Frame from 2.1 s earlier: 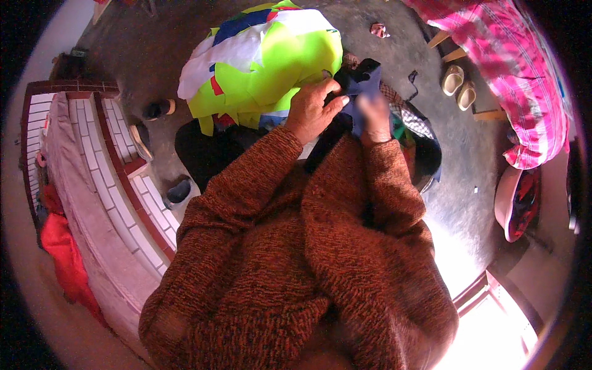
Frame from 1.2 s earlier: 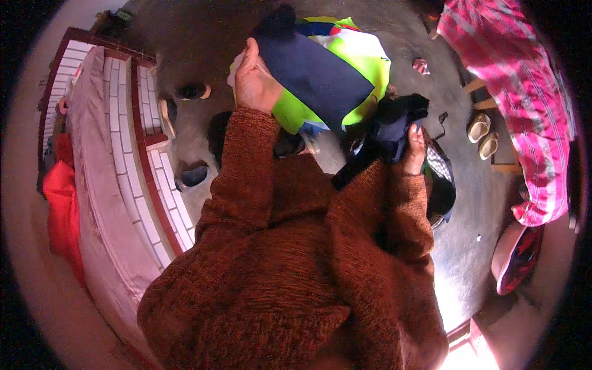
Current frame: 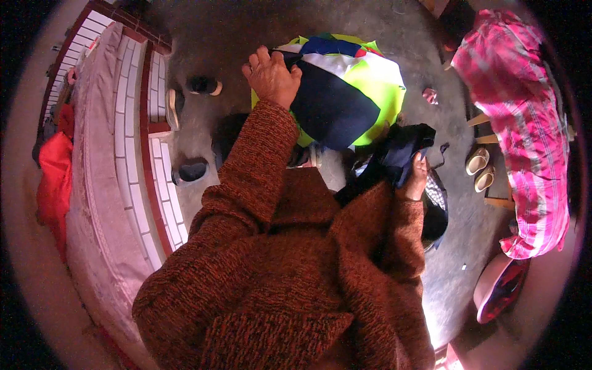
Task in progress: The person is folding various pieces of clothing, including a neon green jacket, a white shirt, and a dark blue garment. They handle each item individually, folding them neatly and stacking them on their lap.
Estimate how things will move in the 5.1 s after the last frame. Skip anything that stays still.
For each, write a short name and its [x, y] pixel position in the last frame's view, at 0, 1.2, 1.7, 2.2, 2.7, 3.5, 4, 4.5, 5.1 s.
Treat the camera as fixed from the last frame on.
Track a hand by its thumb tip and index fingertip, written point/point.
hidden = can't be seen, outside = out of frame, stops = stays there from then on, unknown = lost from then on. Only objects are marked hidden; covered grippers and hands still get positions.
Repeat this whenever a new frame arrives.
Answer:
navy fabric piece: [328, 105] [384, 28] [353, 59] [360, 58] [333, 49] [326, 48] [321, 48] [335, 49] [335, 49]
navy fabric piece: [402, 151] [399, 149] [399, 150] [401, 149] [396, 147] [398, 150] [400, 152] [402, 147] [388, 146]
left hand: [294, 67]/[278, 57] [327, 7]/[318, 4] [304, 52]/[295, 48] [315, 25]/[311, 12] [272, 51]/[262, 33] [261, 57]/[254, 49] [261, 68]/[249, 55] [343, 98]/[346, 90] [388, 146]/[385, 125]
right hand: [415, 154]/[415, 144] [413, 153]/[409, 142] [412, 153]/[410, 145] [416, 155]/[411, 145] [412, 152]/[408, 141] [412, 153]/[409, 144] [413, 155]/[412, 144] [415, 151]/[409, 141] [372, 163]/[381, 145]

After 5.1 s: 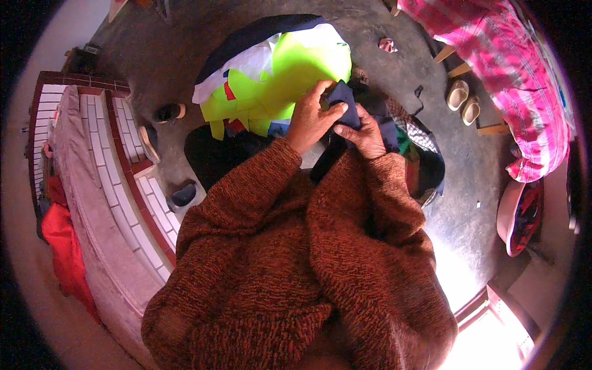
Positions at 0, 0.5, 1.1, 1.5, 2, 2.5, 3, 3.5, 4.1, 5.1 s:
navy fabric piece: [345, 106] [333, 104] [337, 106] [337, 109] [328, 147] [317, 100] [277, 12] [262, 56] [248, 55] [274, 40]
left hand: [344, 107]/[334, 87] [316, 92]/[317, 89] [299, 101]/[320, 80] [297, 98]/[312, 86] [327, 127]/[328, 114] [290, 62]/[288, 54] [182, 21]/[190, 14] [193, 108]/[205, 97] [182, 100]/[194, 86] [283, 58]/[277, 35]
right hand: [335, 129]/[339, 108] [331, 140]/[341, 115] [359, 118]/[369, 83] [375, 91]/[370, 89] [340, 140]/[345, 129] [351, 131]/[352, 114] [390, 52]/[395, 33] [338, 113]/[338, 107] [339, 111]/[340, 107] [353, 108]/[354, 101]

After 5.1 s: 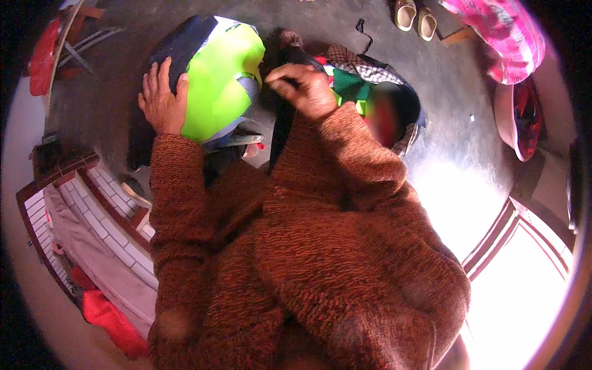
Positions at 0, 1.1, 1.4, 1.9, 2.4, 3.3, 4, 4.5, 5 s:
gray fabric piece: hidden [375, 88] [382, 89] [336, 93] [340, 100] [351, 103] [410, 78] [313, 26] [246, 85]
long neon green fabric piece: hidden hidden hidden [358, 104] [356, 116] [357, 126] [391, 105] [318, 91] [268, 129]
small neon green fabric piece: hidden hidden hidden hidden hidden hidden hidden [330, 43] [305, 80]
left hand: [186, 75]/[168, 58] [178, 83]/[162, 68] [177, 83]/[162, 68] [180, 78]/[166, 62] [180, 78]/[166, 61] [179, 83]/[163, 65] [187, 75]/[170, 59] [190, 74]/[171, 59] [245, 100]/[215, 54]
right hand: [274, 86]/[270, 80] [345, 99]/[363, 85] [328, 85]/[341, 72] [321, 98]/[326, 83] [340, 132]/[343, 121] [366, 125]/[371, 117] [416, 84]/[409, 81] [335, 50]/[323, 27] [260, 118]/[246, 90]

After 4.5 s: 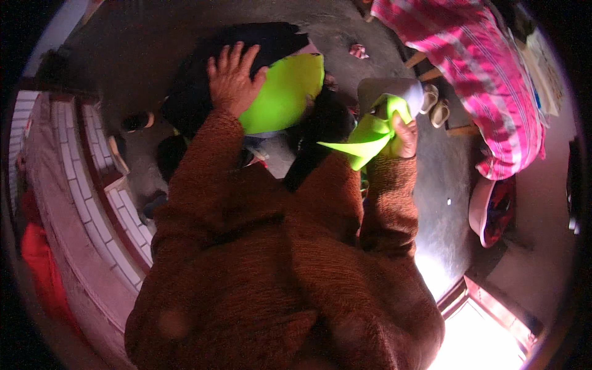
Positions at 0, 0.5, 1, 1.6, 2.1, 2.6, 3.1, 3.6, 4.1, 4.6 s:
gray fabric piece: [388, 92] [319, 130] [275, 199] [284, 205] [293, 194] [308, 194] [315, 196] [298, 183] [174, 181] [133, 186]
long neon green fabric piece: [368, 139] [318, 149] [316, 136] [294, 113] [296, 113] [300, 118] [312, 117] [307, 107] [236, 91] [164, 100]
small neon green fabric piece: [393, 109] [367, 128] [337, 150] [331, 113] [334, 121] [325, 122] [330, 122] [337, 122] [337, 66] [273, 55]
left hand: [262, 69]/[255, 45] [322, 118]/[320, 71] [297, 107]/[297, 101] [266, 96]/[295, 94] [274, 99]/[298, 104] [277, 100]/[296, 94] [308, 149]/[316, 107] [288, 123]/[296, 112] [204, 98]/[206, 93] [136, 125]/[144, 116]
right hand: [396, 116]/[392, 96] [318, 138]/[316, 110] [331, 157]/[332, 126] [329, 137]/[317, 113] [330, 128]/[319, 112] [320, 132]/[313, 124] [334, 133]/[322, 122] [324, 124]/[320, 112] [338, 62]/[337, 61] [288, 41]/[283, 43]

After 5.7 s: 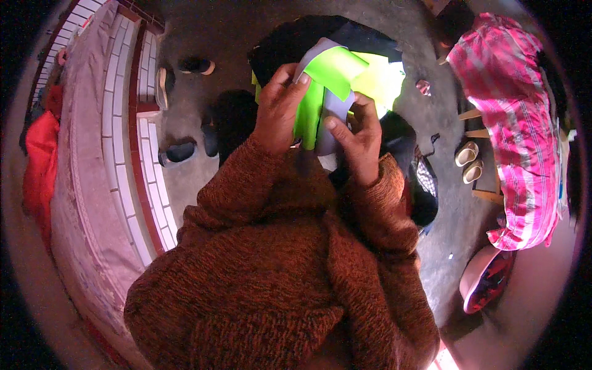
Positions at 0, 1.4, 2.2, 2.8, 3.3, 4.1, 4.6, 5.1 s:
gray fabric piece: [333, 116] [337, 87] [329, 97] stops
long neon green fabric piece: [328, 76] [307, 69] [305, 72] [308, 69] [276, 67] [308, 112] [356, 151] [368, 56]
left hand: [307, 76]/[313, 73] [288, 64]/[287, 61] [282, 72]/[277, 66] [299, 84]/[293, 77] [253, 61]/[253, 60] [295, 94]/[315, 85] [333, 174]/[343, 152] [303, 61]/[307, 46]
right hand: [326, 123]/[343, 98] [358, 78]/[365, 64] [367, 97]/[373, 89] [314, 62]/[311, 64] [330, 66]/[325, 63] [372, 83]/[314, 76] [393, 131]/[392, 117] [422, 59]/[427, 48]

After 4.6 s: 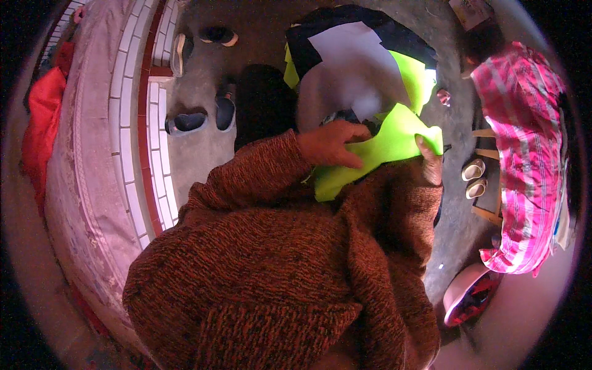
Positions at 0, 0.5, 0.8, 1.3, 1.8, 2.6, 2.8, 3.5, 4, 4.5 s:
long neon green fabric piece: [381, 148] [411, 59] [391, 56] [407, 72] stops
neon and dark green fabric bunch: hidden hidden hidden hidden [391, 189] [391, 189] [385, 185] [415, 192] [430, 204] [441, 210]
left hand: [356, 168]/[368, 147] [347, 48]/[353, 35] [353, 23]/[354, 5] [384, 68]/[390, 47] [380, 61]/[389, 43] [382, 65]/[385, 41] [380, 65]/[384, 42] [383, 65]/[389, 44] stops
right hand: [421, 136]/[420, 122] [461, 74]/[465, 64] [430, 84]/[427, 80] [456, 169]/[451, 163] [384, 214]/[391, 211] [367, 183]/[384, 175] [364, 183]/[377, 176] [403, 200]/[410, 199] [442, 215]/[442, 212] [469, 233]/[464, 211]

